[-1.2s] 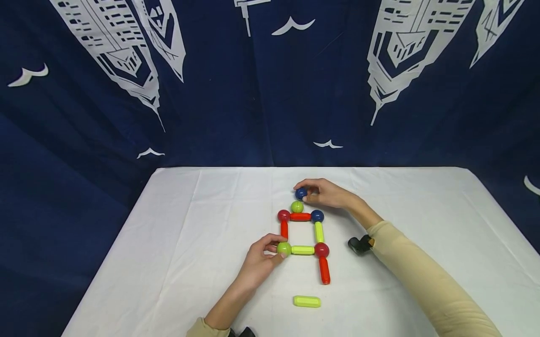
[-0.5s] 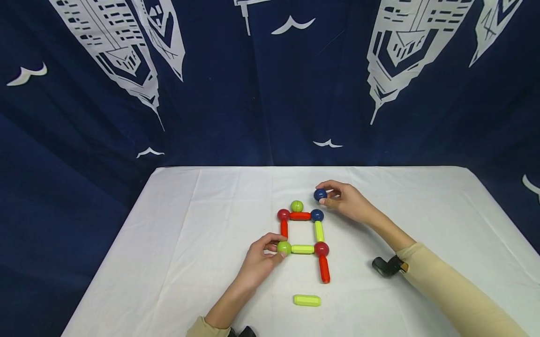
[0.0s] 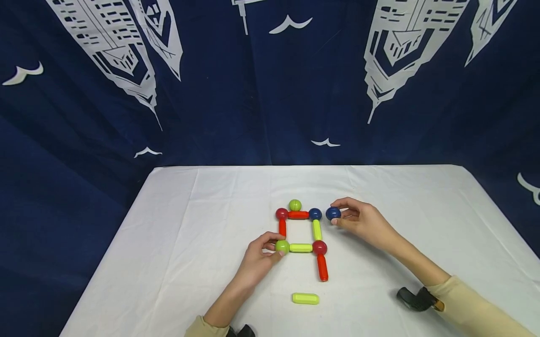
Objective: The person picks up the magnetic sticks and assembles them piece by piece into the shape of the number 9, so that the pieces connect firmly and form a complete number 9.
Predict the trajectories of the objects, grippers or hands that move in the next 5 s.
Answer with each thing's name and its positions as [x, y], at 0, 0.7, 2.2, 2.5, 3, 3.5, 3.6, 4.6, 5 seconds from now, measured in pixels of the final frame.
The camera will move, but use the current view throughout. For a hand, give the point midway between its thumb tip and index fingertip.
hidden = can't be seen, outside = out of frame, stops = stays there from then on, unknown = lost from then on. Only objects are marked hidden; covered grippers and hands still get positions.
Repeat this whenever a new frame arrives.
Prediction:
blue magnetic ball: [333, 214] [340, 264] [324, 286] stops
lime green magnetic stick: [305, 299] [305, 299] [305, 299] [305, 299] [305, 299] [304, 294] [304, 292] [302, 285] [302, 286]
left hand: [290, 245] [291, 245] [289, 242] [289, 255] [311, 297] [308, 296] [307, 294] [305, 286] [286, 246]
right hand: [337, 216] [344, 265] [328, 288] stops

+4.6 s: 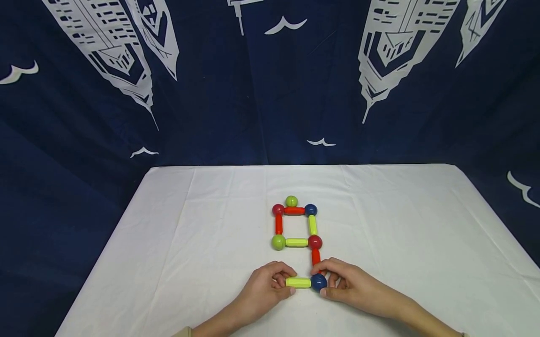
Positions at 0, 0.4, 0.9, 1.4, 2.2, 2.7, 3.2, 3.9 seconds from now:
lime green magnetic ball: [291, 201] [291, 201] [291, 201] [291, 201] [287, 196] [269, 192] [260, 228] [270, 273]
left hand: [301, 283] [282, 245] [275, 209] [288, 195] [295, 195] [276, 191] [267, 228] [278, 274]

